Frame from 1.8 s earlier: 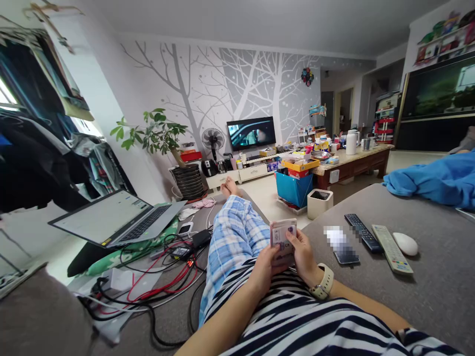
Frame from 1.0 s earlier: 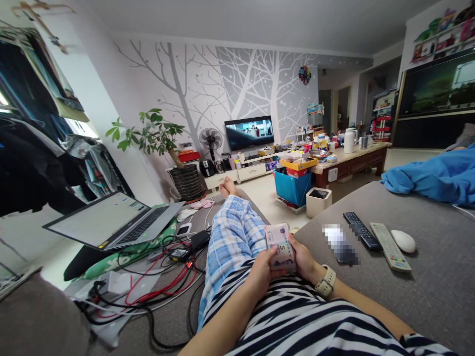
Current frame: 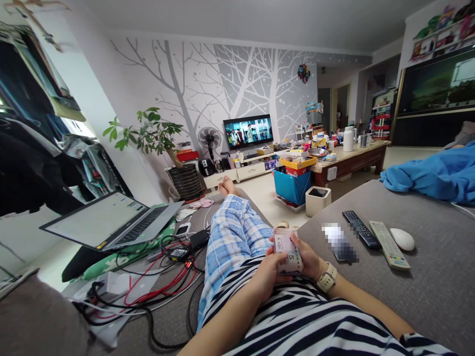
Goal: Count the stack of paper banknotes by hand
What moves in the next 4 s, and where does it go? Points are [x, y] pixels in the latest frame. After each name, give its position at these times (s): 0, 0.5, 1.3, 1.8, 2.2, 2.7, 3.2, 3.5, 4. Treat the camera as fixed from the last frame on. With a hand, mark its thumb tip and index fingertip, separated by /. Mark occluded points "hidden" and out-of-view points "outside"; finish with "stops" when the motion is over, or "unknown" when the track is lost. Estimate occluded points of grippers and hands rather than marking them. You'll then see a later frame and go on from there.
stack of purple banknotes: [287, 251] [281, 248] [269, 240] [271, 241] [268, 242] [268, 242] [268, 242] [268, 242] [274, 255]
left hand: [285, 251]/[283, 246] [280, 246]/[281, 242] [271, 244]/[272, 241] [273, 245]/[274, 243] [262, 242]/[270, 240] [266, 241]/[273, 240] [265, 241]/[271, 241] [267, 242]/[272, 241] [270, 243]/[273, 240]
right hand: [288, 232]/[271, 238] [289, 232]/[271, 239] [281, 244]/[283, 241] [280, 242]/[287, 249] [281, 245]/[287, 251] [283, 247]/[281, 252] [285, 246]/[285, 256] [287, 246]/[286, 258] [286, 242]/[288, 249]

